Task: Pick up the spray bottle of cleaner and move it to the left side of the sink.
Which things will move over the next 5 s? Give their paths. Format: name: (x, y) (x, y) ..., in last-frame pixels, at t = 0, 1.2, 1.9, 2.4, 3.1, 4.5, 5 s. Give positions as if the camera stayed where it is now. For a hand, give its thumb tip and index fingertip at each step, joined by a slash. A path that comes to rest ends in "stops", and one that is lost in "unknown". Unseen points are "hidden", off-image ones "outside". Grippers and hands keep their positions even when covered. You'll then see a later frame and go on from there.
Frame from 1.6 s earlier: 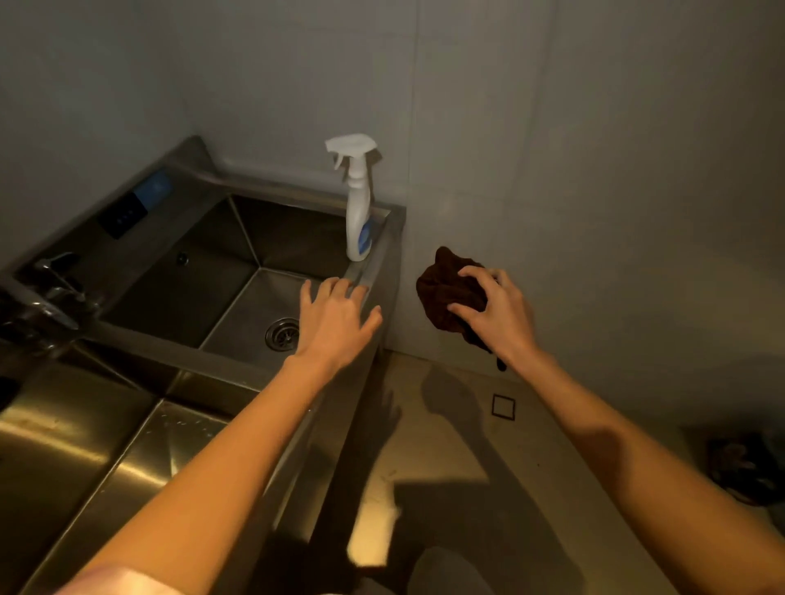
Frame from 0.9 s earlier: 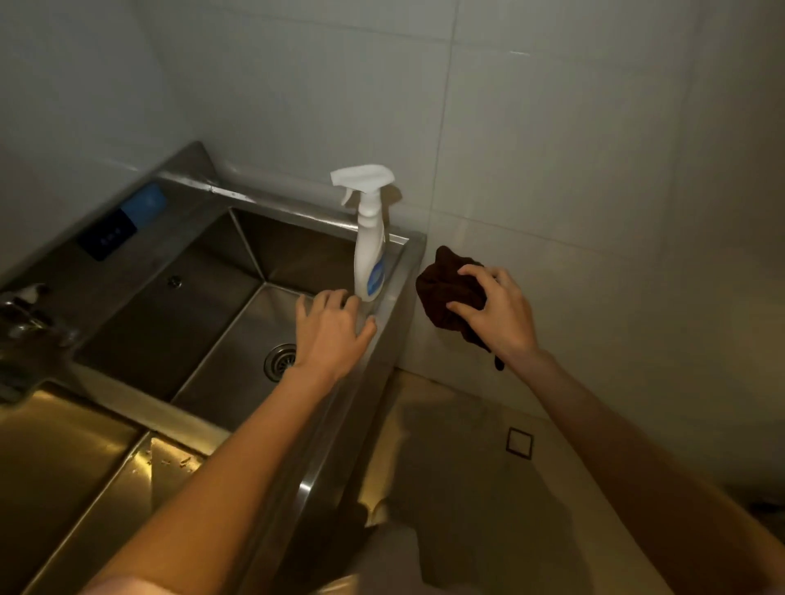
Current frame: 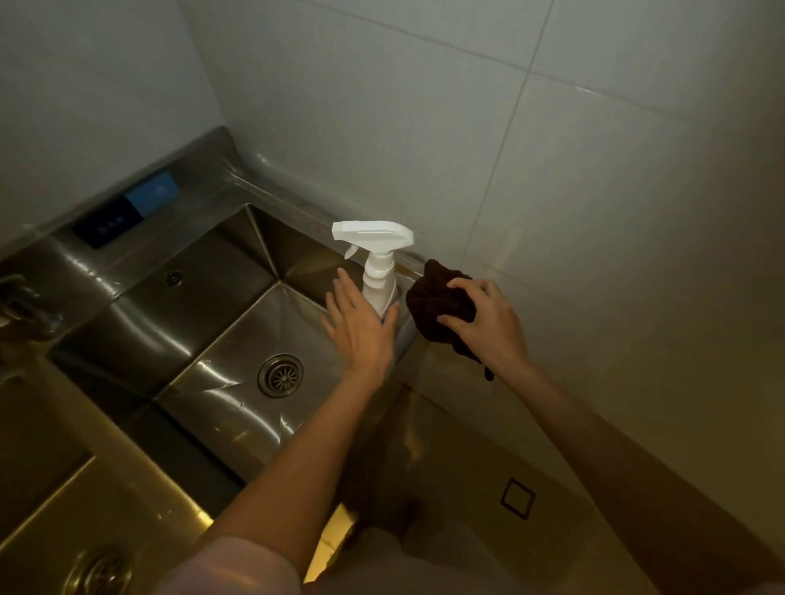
white spray bottle: (379, 277) (210, 392) outside hidden hidden hidden hidden
dark brown rag: (440, 305) (289, 350) outside outside hidden hidden hidden
left hand: (397, 302)/(339, 270) (242, 397)/(182, 396) outside unknown
right hand: (441, 318)/(450, 284) (304, 364)/(287, 327) outside outside unknown

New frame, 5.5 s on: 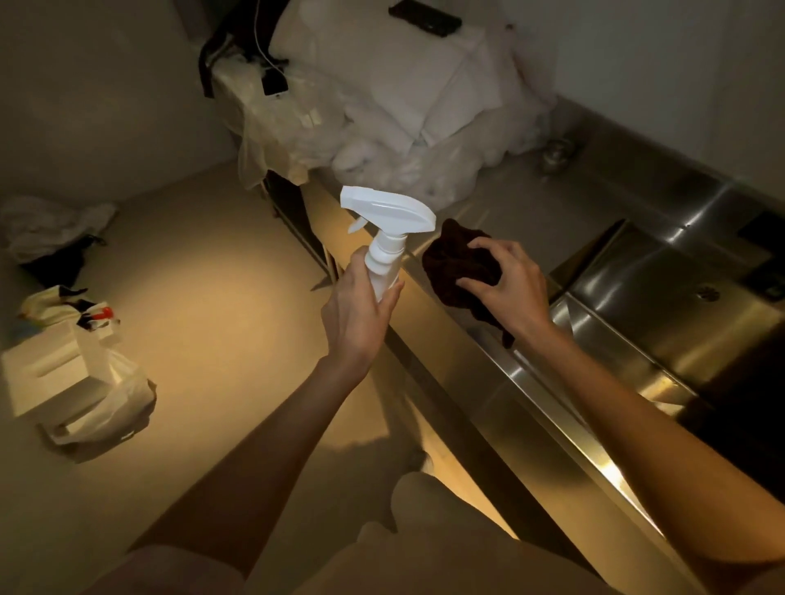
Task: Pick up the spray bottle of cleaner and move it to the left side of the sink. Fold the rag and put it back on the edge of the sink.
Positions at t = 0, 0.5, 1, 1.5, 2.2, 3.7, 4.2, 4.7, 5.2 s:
white spray bottle: (384, 253) (447, 164) (507, 138) (540, 124) (620, 142) (629, 142) (624, 152) stops
dark brown rag: (459, 267) (510, 191) (565, 182) (586, 180) (617, 205) (614, 205) (623, 230) (645, 304) (632, 312)
left hand: (399, 278)/(366, 249) (460, 188)/(432, 164) (513, 160)/(497, 134) (540, 142)/(533, 123) (618, 156)/(617, 137) (598, 172)/(615, 150) (591, 217)/(660, 171) (616, 295)/(677, 270) (654, 269)/(666, 273)
right hand: (460, 282)/(471, 245) (507, 203)/(520, 172) (561, 194)/(583, 167) (578, 191)/(606, 168) (604, 214)/(637, 201) (601, 214)/(636, 200) (610, 241)/(648, 218) (634, 314)/(688, 274) (665, 295)/(695, 295)

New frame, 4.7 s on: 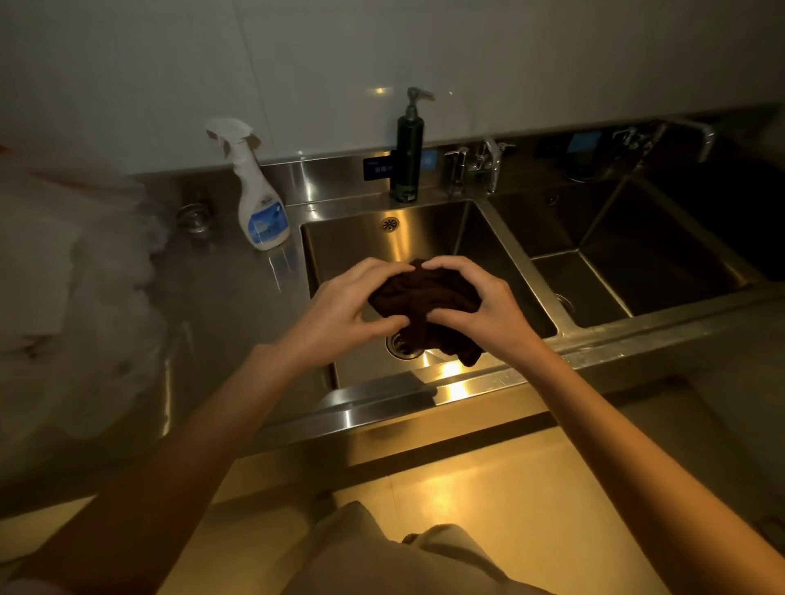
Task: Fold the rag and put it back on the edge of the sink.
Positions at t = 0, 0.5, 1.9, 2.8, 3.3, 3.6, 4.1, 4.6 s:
dark brown rag: (424, 304) (417, 310) (391, 273) (371, 289) (360, 286) (353, 305) (368, 369) (385, 433)
left hand: (405, 317)/(412, 266) (398, 274)/(403, 268) (405, 235)/(409, 207) (346, 253)/(351, 236) (331, 244)/(331, 227) (332, 278)/(336, 265) (345, 369)/(353, 352) (365, 483)/(375, 455)
right hand: (425, 314)/(423, 265) (422, 283)/(425, 262) (378, 211)/(374, 185) (405, 224)/(393, 218) (373, 218)/(370, 210) (380, 270)/(383, 264) (400, 344)/(392, 335) (423, 475)/(410, 456)

